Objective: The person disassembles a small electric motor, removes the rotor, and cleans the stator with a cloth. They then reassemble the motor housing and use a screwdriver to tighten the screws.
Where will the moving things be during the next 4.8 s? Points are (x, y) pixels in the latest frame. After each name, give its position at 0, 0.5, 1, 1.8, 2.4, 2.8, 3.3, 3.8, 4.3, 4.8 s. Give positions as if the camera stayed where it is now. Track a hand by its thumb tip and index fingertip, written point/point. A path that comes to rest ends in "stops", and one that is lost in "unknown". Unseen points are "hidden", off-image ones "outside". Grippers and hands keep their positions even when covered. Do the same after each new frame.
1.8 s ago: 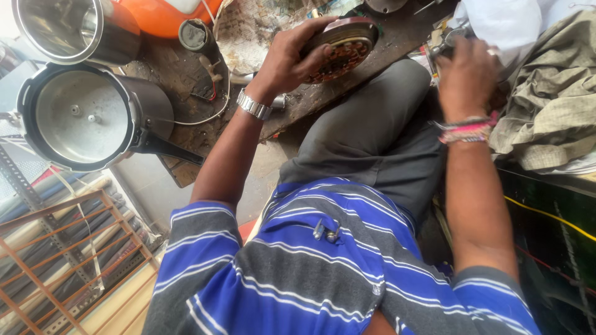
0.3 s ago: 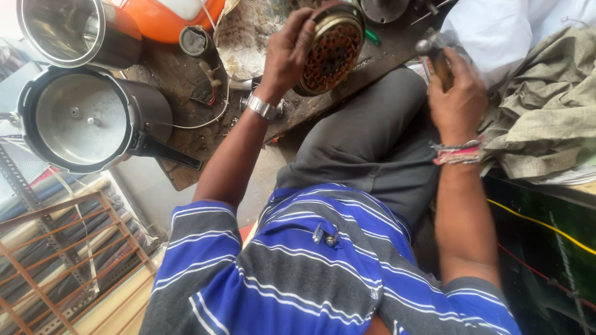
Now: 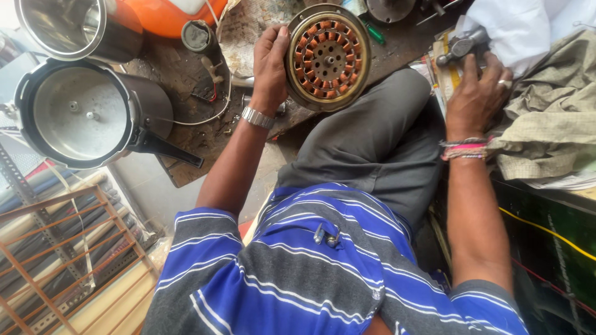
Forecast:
motor stator in maroon housing: (328, 58) (372, 67) (357, 65) (336, 59) (329, 57) (328, 65) stops
ball-peen hammer: (468, 52) (474, 68) (474, 68) (474, 68) (474, 68) (474, 68) (474, 68) (474, 68) (466, 61) (463, 63)
short metal pipe: (250, 101) (250, 101) (250, 101) (250, 101) (250, 101) (274, 99) (271, 94) (268, 74) (288, 51) (313, 45)
left hand: (282, 30)/(292, 27) (305, 38)/(321, 38) (293, 32)/(307, 36) (297, 38)/(305, 42) (307, 45)/(301, 34) (266, 97)/(269, 94) (289, 98)/(286, 75) (312, 64)/(294, 43) (318, 56)/(304, 40) (336, 55)/(328, 28)
right hand: (465, 77)/(467, 53) (324, 95)/(334, 68) (359, 78)/(366, 54) (376, 70)/(388, 27) (357, 81)/(360, 48) (378, 67)/(389, 48) (378, 74)/(384, 57) (378, 75)/(384, 59) (474, 102)/(482, 86) (465, 86)/(479, 65)

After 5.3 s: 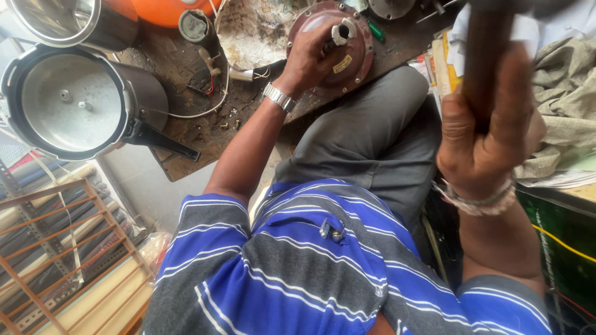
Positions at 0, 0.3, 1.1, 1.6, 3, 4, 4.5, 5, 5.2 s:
motor stator in maroon housing: (339, 52) (339, 52) (339, 52) (339, 52) (327, 53) (336, 57) (342, 69) stops
ball-peen hammer: (489, 47) (415, 29) (361, 40) (355, 42) (456, 57) stops
short metal pipe: (340, 34) (331, 28) (325, 44) (324, 50) (275, 69) (251, 104) stops
left hand: (344, 53)/(347, 25) (342, 43)/(343, 11) (343, 48)/(342, 18) (339, 53)/(340, 27) (265, 66)/(258, 57) (290, 35)/(305, 21) (310, 50)/(320, 36) (312, 42)/(321, 41) (316, 33)/(327, 36)
right hand: (417, 92)/(448, 48) (416, 78)/(438, 26) (365, 88)/(369, 35) (374, 92)/(372, 42) (360, 59)/(367, 48) (358, 98)/(392, 48) (385, 65)/(377, 55) (390, 63)/(376, 55) (395, 60)/(378, 51)

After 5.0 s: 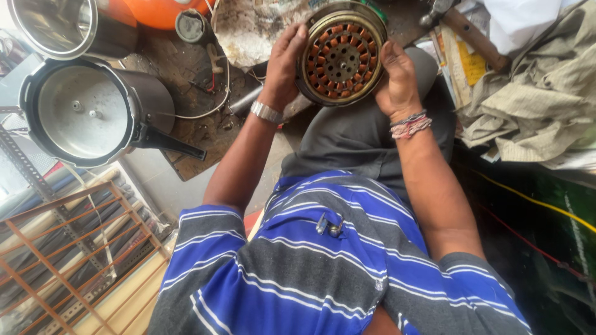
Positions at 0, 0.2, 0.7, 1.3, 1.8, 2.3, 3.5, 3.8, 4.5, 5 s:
motor stator in maroon housing: (342, 58) (341, 54) (337, 62) (307, 38) (329, 47) (328, 51) (373, 61) (366, 87) (349, 47) (343, 50)
ball-peen hammer: (463, 31) (463, 31) (463, 31) (453, 20) (455, 36) (419, 45) (459, 41) stops
left hand: (302, 31)/(312, 28) (306, 21)/(319, 22) (306, 34)/(314, 39) (255, 26)/(284, 18) (279, 31)/(296, 29) (284, 32)/(291, 40) (308, 30)/(330, 36) (317, 36)/(331, 49) (297, 23)/(310, 13) (314, 42)/(312, 15)
right hand: (388, 46)/(372, 37) (393, 42)/(374, 33) (384, 43)/(370, 37) (477, 38)/(474, 26) (447, 60)/(467, 30) (415, 76)/(423, 48) (336, 80)/(333, 58) (353, 81)/(346, 62) (380, 64)/(369, 41) (363, 69)/(365, 46)

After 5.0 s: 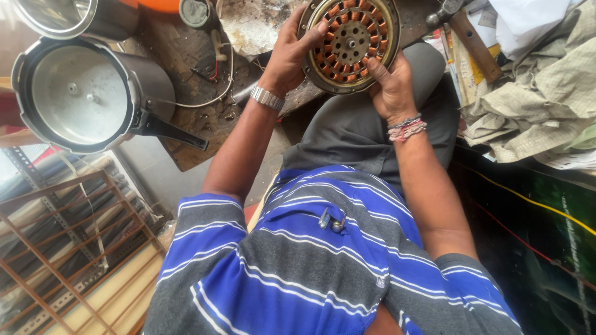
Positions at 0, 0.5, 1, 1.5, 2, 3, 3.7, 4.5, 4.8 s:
motor stator in maroon housing: (351, 41) (353, 39) (353, 43) (353, 43) (353, 44) (355, 45) (354, 47) (346, 18) (345, 26)
beige cloth: (535, 100) (535, 100) (535, 100) (535, 100) (535, 100) (535, 100) (535, 100) (538, 113) (539, 112)
left hand: (323, 29)/(322, 2) (326, 40)/(317, 6) (331, 54)/(319, 9) (323, 38)/(315, 12) (332, 55)/(317, 14) (330, 53)/(316, 15) (332, 57)/(320, 19) outside (308, 1)/outside
right hand: (371, 61)/(374, 37) (380, 49)/(385, 31) (391, 48)/(387, 26) (376, 62)/(379, 37) (395, 47)/(388, 30) (388, 47)/(385, 34) (403, 46)/(387, 34) (480, 134)/(538, 98) (541, 141)/(544, 119)

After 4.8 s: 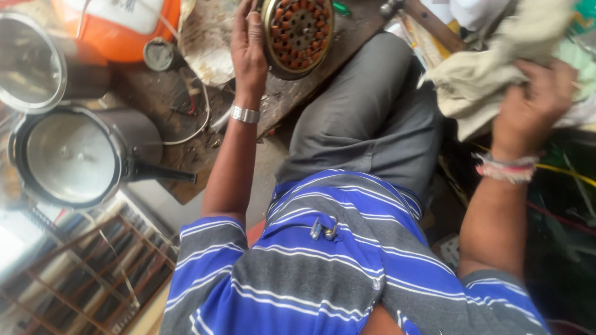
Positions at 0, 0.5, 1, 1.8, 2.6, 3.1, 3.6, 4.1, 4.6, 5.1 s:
beige cloth: (494, 70) (367, 92) (343, 95) (337, 92) (519, 21) (548, 60) stops
round maroon motor cover: hidden hidden hidden hidden hidden hidden outside (428, 64) (429, 55) (404, 40)
left hand: (254, 21)/outside (365, 111)/(352, 73) (365, 86)/(375, 76) (357, 93)/(366, 102) (200, 61)/(184, 48) outside outside/(235, 0) (251, 39)/(264, 60) outside (265, 22)/outside
right hand: (521, 94)/(517, 72) (353, 122)/(361, 92) (331, 119)/(353, 47) (346, 120)/(364, 86) (526, 8)/outside (357, 97)/(351, 82) (358, 93)/(353, 81) (457, 62)/(387, 33) (449, 42)/(399, 30) (428, 44)/(396, 7)

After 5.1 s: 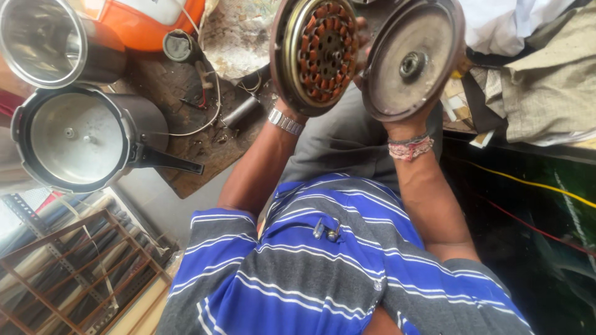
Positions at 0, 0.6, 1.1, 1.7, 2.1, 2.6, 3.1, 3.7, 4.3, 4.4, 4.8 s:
motor stator in maroon housing: (317, 54) (340, 54) (331, 54) (340, 57) (335, 55) (307, 51) (298, 67) (274, 73) (275, 65) (274, 65) (271, 60)
ball-peen hammer: (411, 25) (411, 25) (411, 25) (411, 25) (411, 25) (411, 25) (430, 29) (295, 105) (289, 97) (308, 110) (319, 83)
round maroon motor cover: (413, 61) (378, 57) (380, 62) (391, 66) (384, 64) (335, 67) (323, 67) (318, 60) (313, 55) stops
left hand: (283, 31)/(336, 15) (317, 36)/(334, 20) (318, 45)/(327, 25) (329, 44)/(336, 27) (324, 47)/(334, 29) (316, 48)/(350, 38) (322, 62)/(355, 55) (314, 56)/(345, 46) (329, 78)/(333, 54) (326, 77)/(337, 56) (340, 95)/(340, 60)
right hand: (434, 68)/(407, 31) (399, 54)/(367, 34) (399, 53)/(371, 38) (360, 75)/(382, 51) (402, 60)/(367, 36) (391, 61)/(414, 20) (441, 51)/(455, 27) (367, 118)/(385, 80) (371, 125)/(388, 86) (378, 128)/(403, 91) (391, 131)/(425, 94)

